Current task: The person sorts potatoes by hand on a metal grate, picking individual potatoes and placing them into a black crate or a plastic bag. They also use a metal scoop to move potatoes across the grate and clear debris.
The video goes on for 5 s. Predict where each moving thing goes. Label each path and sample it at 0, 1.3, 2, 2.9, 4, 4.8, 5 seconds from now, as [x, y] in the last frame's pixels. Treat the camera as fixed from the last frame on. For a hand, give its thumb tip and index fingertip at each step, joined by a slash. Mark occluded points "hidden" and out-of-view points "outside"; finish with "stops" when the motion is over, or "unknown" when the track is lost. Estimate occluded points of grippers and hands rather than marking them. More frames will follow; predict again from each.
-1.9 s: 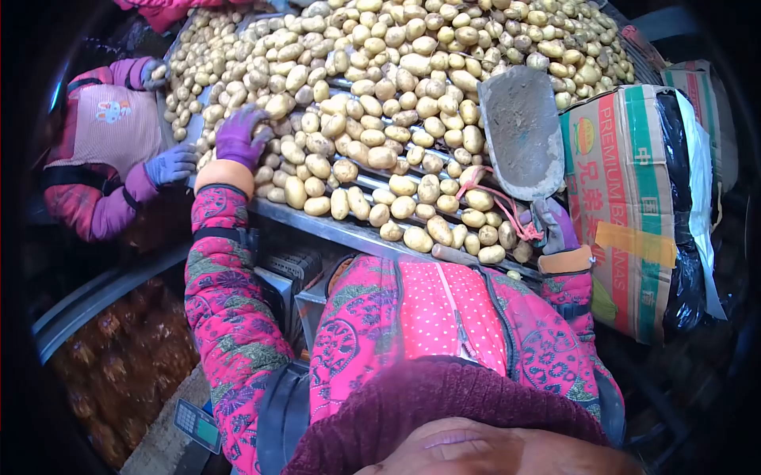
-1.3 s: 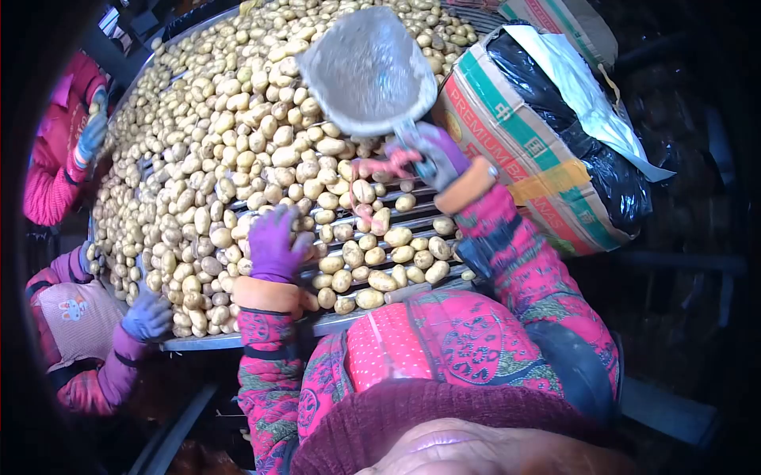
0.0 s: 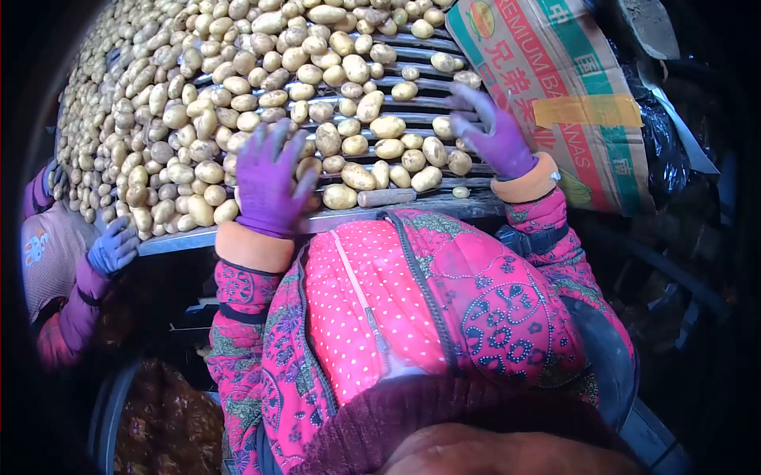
yellow potato: hidden [337, 141] [201, 276] [229, 285] [262, 387] [253, 368] [241, 358]
yellow potato: hidden hidden hidden [203, 227] [241, 386] hidden hidden
left hand: [310, 169]/[304, 130] [285, 203]/[302, 163] [171, 289]/[187, 253] [201, 279]/[202, 226] [243, 399]/[231, 381] [250, 380]/[238, 362] [238, 374]/[226, 350]
right hand: [464, 117]/[461, 78] [337, 155]/[318, 123] [205, 225]/[196, 223] [196, 208]/[195, 201] [280, 119]/[269, 120] stops

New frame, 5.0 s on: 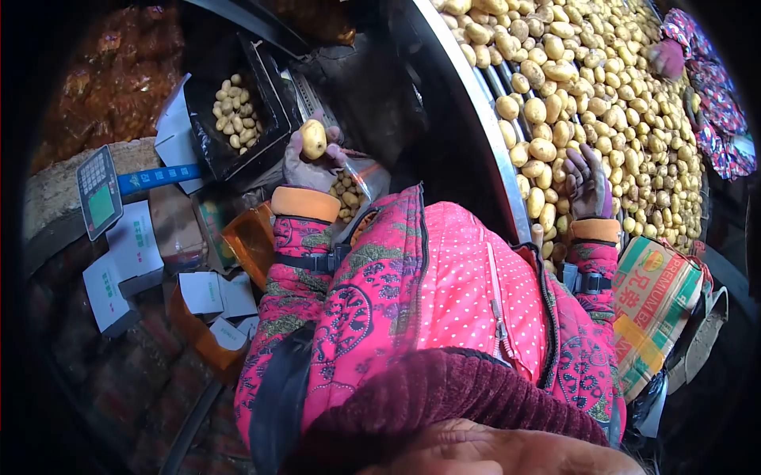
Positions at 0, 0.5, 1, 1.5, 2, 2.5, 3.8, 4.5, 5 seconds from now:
yellow potato: [313, 139] [329, 199] hidden hidden hidden hidden hidden hidden hidden
yellow potato: hidden hidden hidden hidden hidden hidden [506, 20] [283, 190] [271, 167]
left hand: [288, 137]/[316, 116] [317, 219]/[312, 210] [332, 105]/[326, 82] outside outside [238, 78]/[220, 66] [485, 12]/outside [251, 170]/[288, 163] [234, 145]/[276, 136]
right hand: [597, 158]/[581, 146] [603, 161]/[582, 148] [602, 100]/[612, 77] [569, 146]/[574, 119] [586, 194]/[590, 167] [587, 189]/[594, 165] [572, 178]/[591, 147] [566, 174]/[586, 143] [565, 175]/[589, 143]

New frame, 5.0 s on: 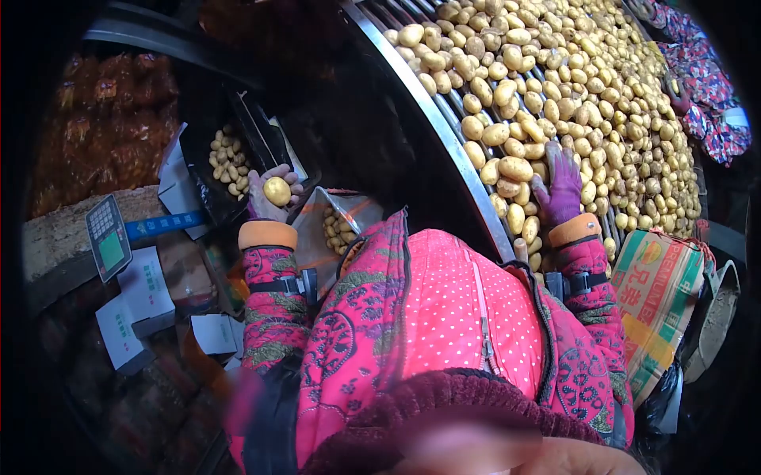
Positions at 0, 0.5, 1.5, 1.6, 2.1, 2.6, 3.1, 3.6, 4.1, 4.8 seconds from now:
yellow potato: [277, 191] [293, 198] [303, 142] [299, 148] [291, 240] [293, 230] hidden hidden hidden hidden
left hand: [246, 171]/[281, 166] [267, 174]/[301, 176] [290, 112]/[318, 103] [283, 118]/[312, 110] [289, 219]/[295, 221] [288, 207]/[302, 213] [319, 186]/[317, 174] [490, 79]/[498, 63] [520, 67]/[517, 51] [542, 67]/[541, 63]

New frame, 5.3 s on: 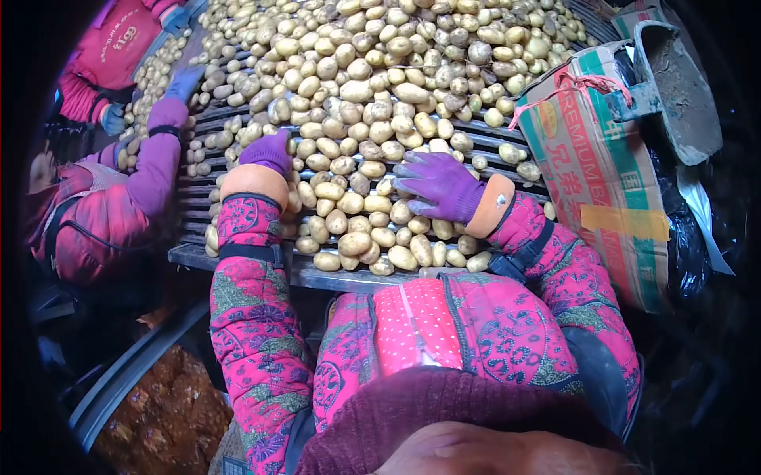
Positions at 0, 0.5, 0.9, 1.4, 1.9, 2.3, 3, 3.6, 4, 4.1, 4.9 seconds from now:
yellow potato: hidden [260, 176] [255, 250] [345, 363] hidden hidden hidden hidden hidden hidden hidden
large yellow potato: [354, 243] [354, 243] [354, 243] [354, 243] [353, 239] [366, 230] [352, 217] [319, 244] [270, 345] [262, 365] hidden
yellow potato: hidden hidden hidden hidden hidden hidden [345, 260] [321, 287] [279, 363] [272, 378] hidden
left hand: [287, 156]/[285, 138] [270, 191]/[258, 158] [264, 266]/[254, 230] [346, 372]/[338, 362] [295, 302]/[288, 288] [300, 268]/[294, 252] [340, 257]/[327, 229] [299, 268]/[308, 227] [262, 359]/[257, 347] [257, 373]/[253, 363] [306, 227]/[300, 217]
right hand: [412, 207]/[396, 182] [413, 206]/[397, 181] [412, 206]/[395, 181] [412, 204]/[388, 181] [363, 258]/[340, 244] [375, 251]/[361, 236] [354, 229]/[354, 215] [423, 185]/[414, 169] [427, 197]/[415, 177] [427, 195]/[416, 174] [435, 184]/[423, 159]

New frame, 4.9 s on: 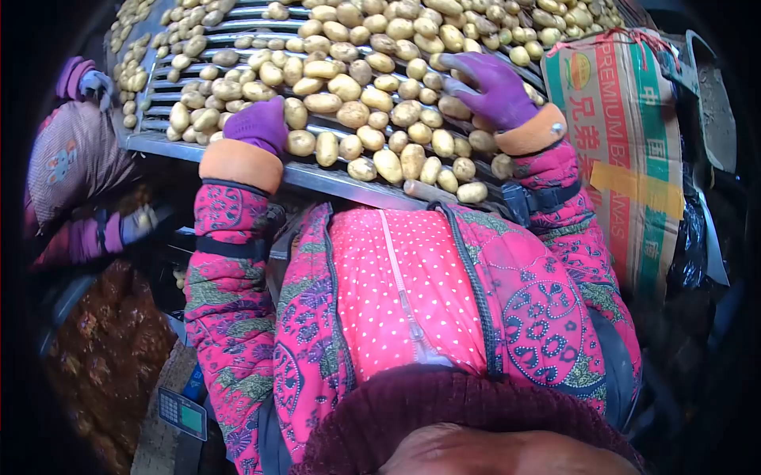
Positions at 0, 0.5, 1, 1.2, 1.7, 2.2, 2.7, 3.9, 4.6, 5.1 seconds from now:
yellow potato: hidden hidden hidden hidden hidden [178, 102] [168, 94] [263, 154] [279, 160] [263, 188]
left hand: [280, 116]/[276, 105] [274, 112]/[266, 101] [282, 277]/[279, 272] [288, 276]/[290, 274] [217, 135]/[194, 107] [180, 108]/[178, 87] [166, 107]/[159, 76] [247, 161]/[259, 127] [254, 144]/[281, 127] [246, 165]/[262, 158]
right hand: [447, 89]/[440, 60] [494, 129]/[494, 103] [482, 119]/[479, 94] [477, 121]/[474, 94] [434, 124]/[431, 82] [437, 124]/[433, 83] [433, 123]/[431, 83] [397, 127]/[370, 95] [459, 118]/[458, 89] [353, 132]/[316, 112]

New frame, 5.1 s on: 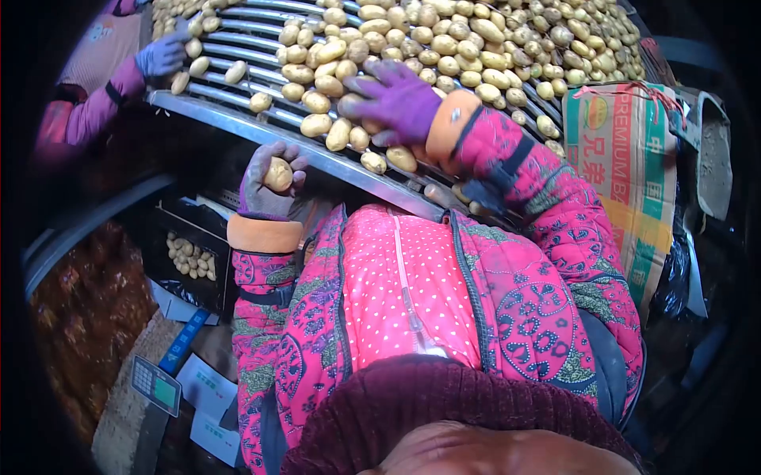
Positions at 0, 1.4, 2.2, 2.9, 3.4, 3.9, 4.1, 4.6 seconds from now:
yellow potato: [277, 175] [303, 204] hidden hidden hidden hidden hidden hidden
blemished yellow potato: hidden hidden [497, 144] [497, 144] [467, 118] [368, 121] [351, 105] [297, 125]
left hand: [264, 148]/[281, 143] [277, 166]/[311, 127] [178, 242]/[176, 238] [354, 116]/[363, 79] [435, 117]/[437, 102] [368, 93]/[379, 98] [328, 77]/[360, 75] [258, 95]/[312, 78]
right hand: [380, 134]/[347, 106] [357, 150]/[331, 98] [530, 131]/[542, 108] [518, 160]/[519, 139] [462, 136]/[464, 101] [447, 91]/[452, 52] [428, 118]/[418, 87] [406, 23]/[390, 16]

